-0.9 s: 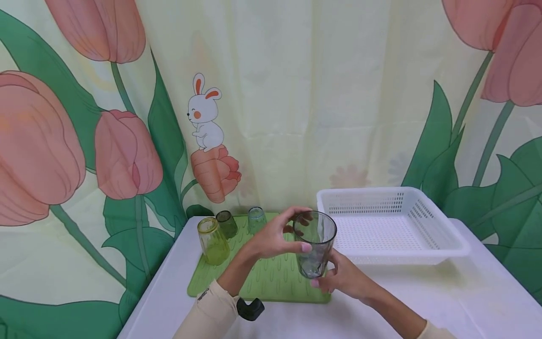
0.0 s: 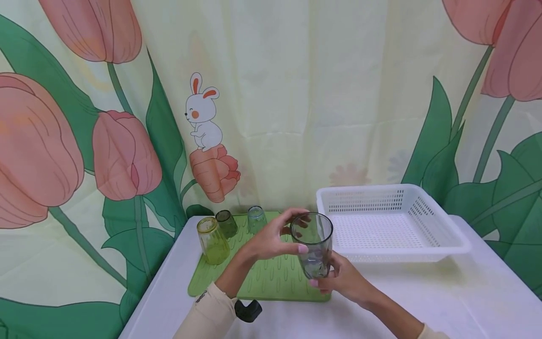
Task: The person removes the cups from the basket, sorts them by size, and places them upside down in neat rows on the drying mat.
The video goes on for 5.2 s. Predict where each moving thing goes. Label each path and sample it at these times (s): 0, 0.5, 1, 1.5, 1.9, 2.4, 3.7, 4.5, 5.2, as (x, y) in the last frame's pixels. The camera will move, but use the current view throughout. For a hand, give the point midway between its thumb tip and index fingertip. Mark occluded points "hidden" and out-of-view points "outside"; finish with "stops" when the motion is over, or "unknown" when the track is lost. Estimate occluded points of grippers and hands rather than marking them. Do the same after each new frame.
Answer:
tall gray-green glass tumbler: (313, 247) (310, 247) (309, 245) (308, 240) (308, 239) (302, 240) (286, 238) (281, 235) (279, 240)
left hand: (312, 230) (305, 229) (298, 232) (291, 236) (287, 238) (281, 242) (258, 251) (234, 261) (216, 267)
right hand: (314, 268) (320, 268) (330, 261) (335, 247) (335, 242) (328, 238) (310, 229) (297, 220) (289, 221)

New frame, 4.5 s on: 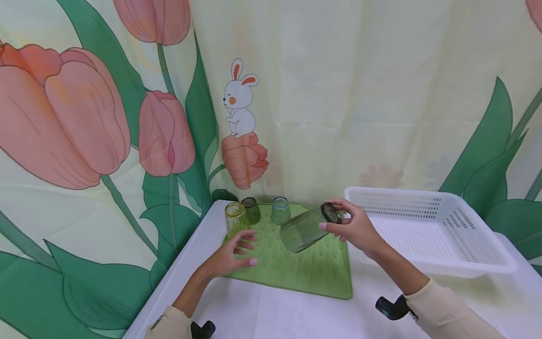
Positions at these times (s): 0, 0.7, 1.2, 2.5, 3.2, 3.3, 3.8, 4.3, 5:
tall gray-green glass tumbler: (309, 228) (306, 233) (303, 231) (289, 220) (284, 221) (284, 221) (281, 221) stops
left hand: (259, 247) (241, 250) (233, 253) (228, 260) (228, 264) stops
right hand: (327, 215) (318, 215) (312, 212) (293, 202) (287, 204) (286, 205) (282, 205) (281, 206) (277, 208)

